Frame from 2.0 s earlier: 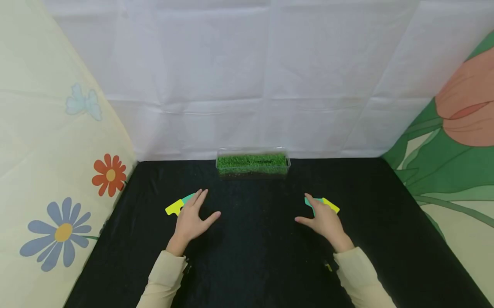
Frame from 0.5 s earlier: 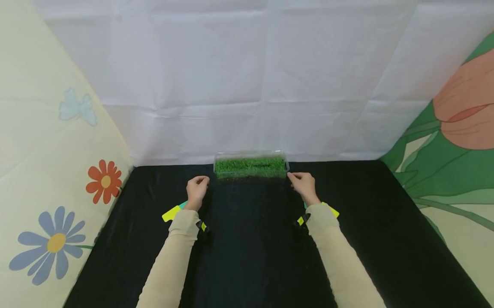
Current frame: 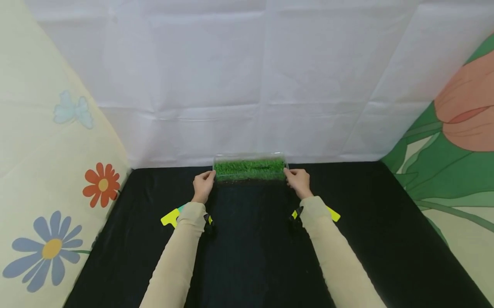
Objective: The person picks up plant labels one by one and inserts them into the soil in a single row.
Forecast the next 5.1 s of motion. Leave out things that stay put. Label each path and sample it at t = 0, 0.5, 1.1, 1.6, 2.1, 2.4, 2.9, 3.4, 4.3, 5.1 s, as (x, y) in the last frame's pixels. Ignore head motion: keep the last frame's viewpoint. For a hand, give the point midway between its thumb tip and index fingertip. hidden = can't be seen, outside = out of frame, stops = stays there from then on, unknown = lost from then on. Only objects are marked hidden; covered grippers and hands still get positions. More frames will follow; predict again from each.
clear plastic planter with green grass: (250, 169) (250, 168) (250, 168) (249, 170) (249, 173) (249, 174) (250, 176) (250, 178) (251, 184) (250, 188)
left hand: (224, 171) (226, 173) (225, 173) (224, 174) (223, 176) (223, 177) (224, 180) (223, 181) (222, 187) (220, 190)
right hand: (295, 170) (295, 169) (296, 171) (295, 172) (296, 173) (297, 175) (298, 178) (300, 180) (301, 187) (302, 190)

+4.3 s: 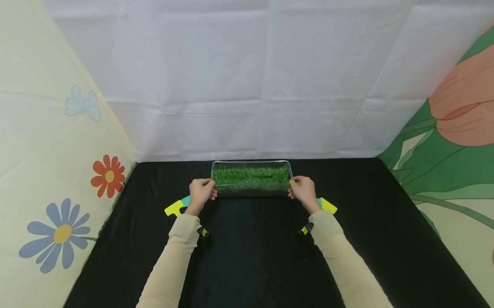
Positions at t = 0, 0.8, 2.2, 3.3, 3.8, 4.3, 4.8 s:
clear plastic planter with green grass: (252, 178) (251, 182) (251, 188) (250, 196) (250, 197) (250, 200) (251, 203)
left hand: (224, 181) (222, 183) (221, 191) (219, 199) (219, 201) (219, 206) (219, 209)
right hand: (300, 181) (301, 184) (301, 191) (301, 200) (302, 200) (303, 204) (304, 207)

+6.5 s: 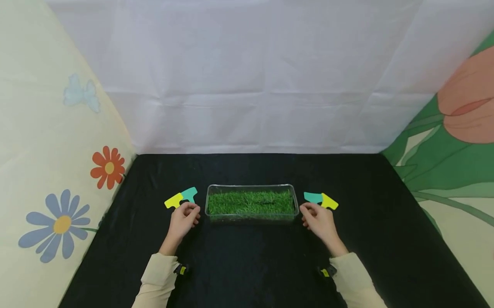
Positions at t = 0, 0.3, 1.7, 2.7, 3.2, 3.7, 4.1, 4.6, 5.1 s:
left hand: (209, 209) (203, 210) (183, 200) (177, 200) (177, 204) (177, 204) (177, 203) (177, 200) (178, 196)
right hand: (311, 208) (312, 209) (315, 208) (320, 210) (321, 211) stops

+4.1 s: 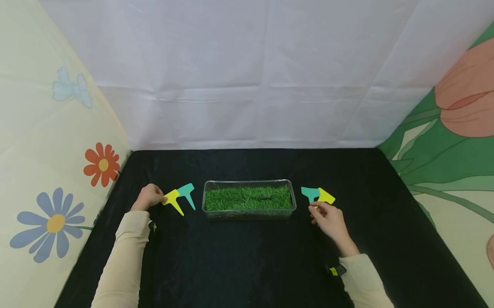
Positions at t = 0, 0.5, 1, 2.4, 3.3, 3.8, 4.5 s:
yellow T-shaped plant label: (171, 198) (171, 196) (172, 193) (170, 186) (171, 184) (175, 181) (179, 179)
left hand: (173, 200) (173, 197) (174, 193) (172, 185) (173, 183) (176, 180) (181, 177)

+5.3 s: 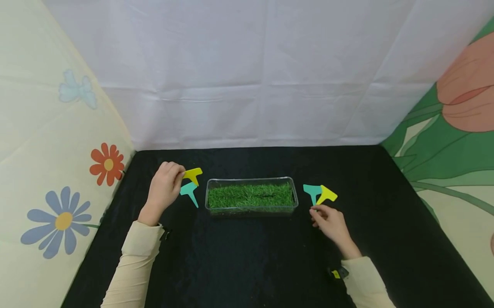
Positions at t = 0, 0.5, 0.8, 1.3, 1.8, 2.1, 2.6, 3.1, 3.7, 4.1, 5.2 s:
yellow T-shaped plant label: (192, 175) (197, 173) (200, 172) (204, 171) (209, 171) (212, 171) (214, 172) (214, 176) (214, 179) (216, 183) (216, 187)

